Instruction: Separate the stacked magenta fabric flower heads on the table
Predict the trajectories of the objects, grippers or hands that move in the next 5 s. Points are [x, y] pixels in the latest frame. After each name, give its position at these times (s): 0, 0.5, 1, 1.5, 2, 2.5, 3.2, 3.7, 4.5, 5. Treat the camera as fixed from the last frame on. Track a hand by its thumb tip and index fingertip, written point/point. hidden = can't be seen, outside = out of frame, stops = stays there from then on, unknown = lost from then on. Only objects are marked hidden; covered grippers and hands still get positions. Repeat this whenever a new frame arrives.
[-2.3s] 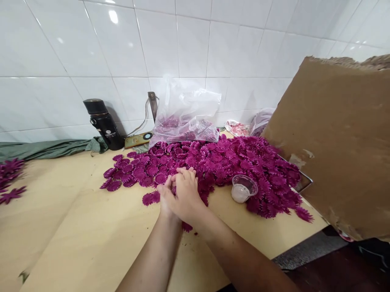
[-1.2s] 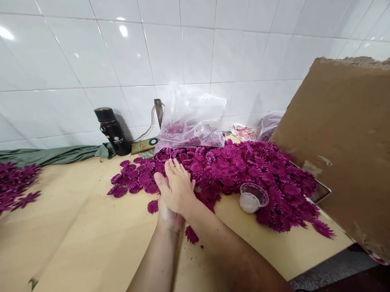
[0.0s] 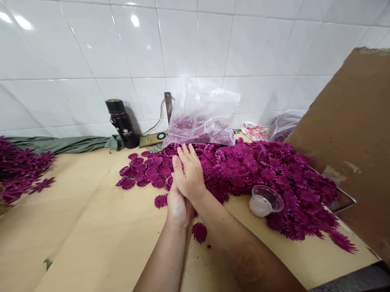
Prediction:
stack of magenta fabric flower heads: hidden hidden hidden hidden [188, 179] [194, 176] [196, 176] [197, 176] [198, 176] [195, 180]
right hand: [173, 156]/[178, 148] [180, 152]/[173, 154] [168, 169]/[171, 157] [196, 158]/[189, 161] [189, 184]/[188, 176] [193, 179]/[195, 172] [193, 180]/[193, 171] [196, 176]/[195, 175] [200, 171]/[206, 183] [193, 177]/[193, 185]

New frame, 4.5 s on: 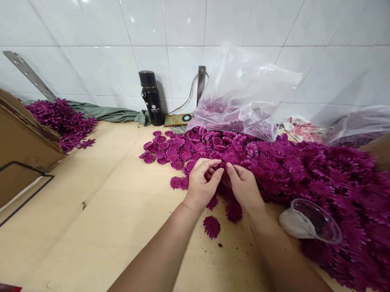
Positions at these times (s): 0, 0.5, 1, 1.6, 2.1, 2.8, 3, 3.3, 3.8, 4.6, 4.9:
stack of magenta fabric flower heads: [222, 168] [218, 172] [216, 176] [217, 169] [208, 177] [217, 175] [219, 171] [220, 172] [210, 175] [216, 171] [222, 169]
left hand: [221, 170]/[223, 163] [216, 166]/[219, 167] [179, 153]/[180, 153] [216, 167]/[222, 163] [204, 161]/[206, 166] [206, 163]/[211, 158] [221, 172]/[226, 167] [225, 176]/[228, 169] [204, 163]/[205, 166] [202, 163]/[207, 159] [221, 171]/[226, 167]
right hand: [225, 163]/[229, 178] [216, 168]/[214, 177] [211, 176]/[210, 176] [216, 168]/[221, 179] [206, 177]/[211, 185] [215, 170]/[217, 175] [220, 165]/[224, 177] [224, 163]/[226, 177] [211, 174]/[215, 180] [214, 173]/[215, 172] [219, 167]/[221, 177]

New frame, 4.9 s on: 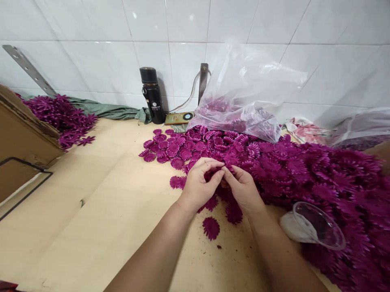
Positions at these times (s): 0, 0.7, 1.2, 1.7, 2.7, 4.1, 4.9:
stack of magenta fabric flower heads: [223, 170] [216, 171] [208, 175] [224, 172] [213, 174] [213, 168] [223, 170]
left hand: [222, 172]/[227, 168] [220, 170]/[219, 166] [198, 159]/[198, 163] [196, 161]/[197, 154] [210, 164]/[207, 172] [217, 166]/[210, 171] [219, 163]/[206, 181]
right hand: [220, 168]/[221, 178] [215, 172]/[218, 180] [208, 178]/[211, 185] [218, 170]/[220, 177] [209, 176]/[212, 184] [217, 173]/[219, 174] [226, 168]/[226, 169]

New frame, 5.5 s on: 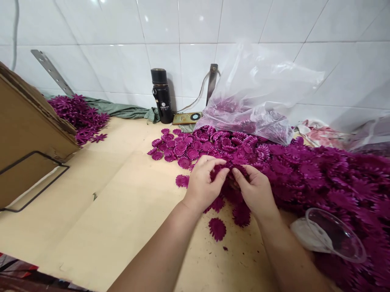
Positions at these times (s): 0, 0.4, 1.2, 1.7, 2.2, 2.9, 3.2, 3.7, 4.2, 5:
stack of magenta fabric flower heads: [229, 170] [231, 176] [226, 173] [214, 201] [226, 170] [219, 176] [217, 201] [225, 174] [231, 174] [232, 207]
left hand: [224, 169]/[226, 164] [235, 181]/[239, 169] [224, 169]/[225, 167] [184, 155]/[187, 157] [216, 163]/[211, 163] [213, 165]/[212, 167] [190, 157]/[191, 160] [212, 166]/[222, 161] [227, 177]/[231, 174] [191, 160]/[193, 161]
right hand: [232, 169]/[232, 173] [234, 165]/[235, 180] [222, 175]/[222, 179] [212, 195]/[212, 203] [229, 169]/[235, 182] [216, 178]/[212, 179] [212, 199]/[215, 207] [222, 175]/[224, 181] [230, 167]/[230, 183] [225, 200]/[224, 210]

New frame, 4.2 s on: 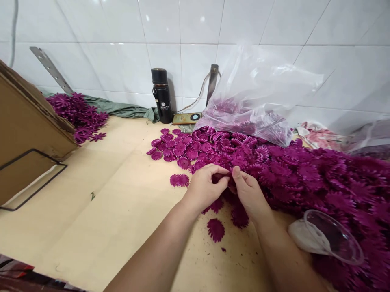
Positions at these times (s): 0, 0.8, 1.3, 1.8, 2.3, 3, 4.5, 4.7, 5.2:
stack of magenta fabric flower heads: [230, 175] [231, 208] [230, 176] [225, 173] [230, 174] [225, 174] [221, 177] [219, 183] [229, 177]
left hand: [227, 178]/[231, 175] [191, 161]/[193, 161] [208, 155]/[219, 165] [221, 164]/[216, 173] [226, 170]/[229, 168] [219, 168]/[222, 172] [211, 162]/[211, 167] [210, 161]/[209, 169] [210, 162]/[210, 159]
right hand: [230, 168]/[230, 184] [225, 201]/[223, 211] [226, 173]/[227, 176] [227, 173]/[227, 175] [233, 167]/[236, 181] [224, 175]/[230, 185] [218, 183]/[219, 190] [215, 188]/[214, 191] [224, 178]/[222, 176]

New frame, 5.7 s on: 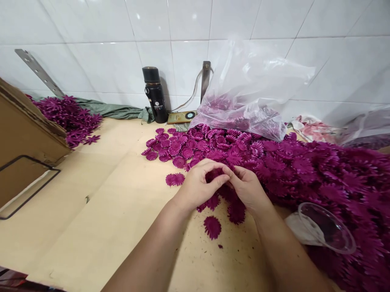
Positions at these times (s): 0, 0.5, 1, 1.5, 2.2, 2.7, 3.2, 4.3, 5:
stack of magenta fabric flower heads: [219, 174] [220, 165] [214, 171] [224, 167] [217, 167] [221, 170] [208, 175] [220, 172] [218, 172]
left hand: [226, 175]/[230, 169] [224, 169]/[222, 169] [213, 159]/[210, 166] [191, 150]/[193, 155] [224, 165]/[210, 176] [219, 158]/[210, 175] [205, 151]/[201, 168] [220, 168]/[227, 166] [214, 167]/[216, 172]
right hand: [221, 168]/[228, 181] [220, 169]/[224, 181] [214, 174]/[220, 188] [226, 167]/[226, 163] [219, 168]/[219, 161] [222, 170]/[228, 171] [214, 183]/[217, 190] [221, 167]/[224, 174] [215, 169]/[216, 173]

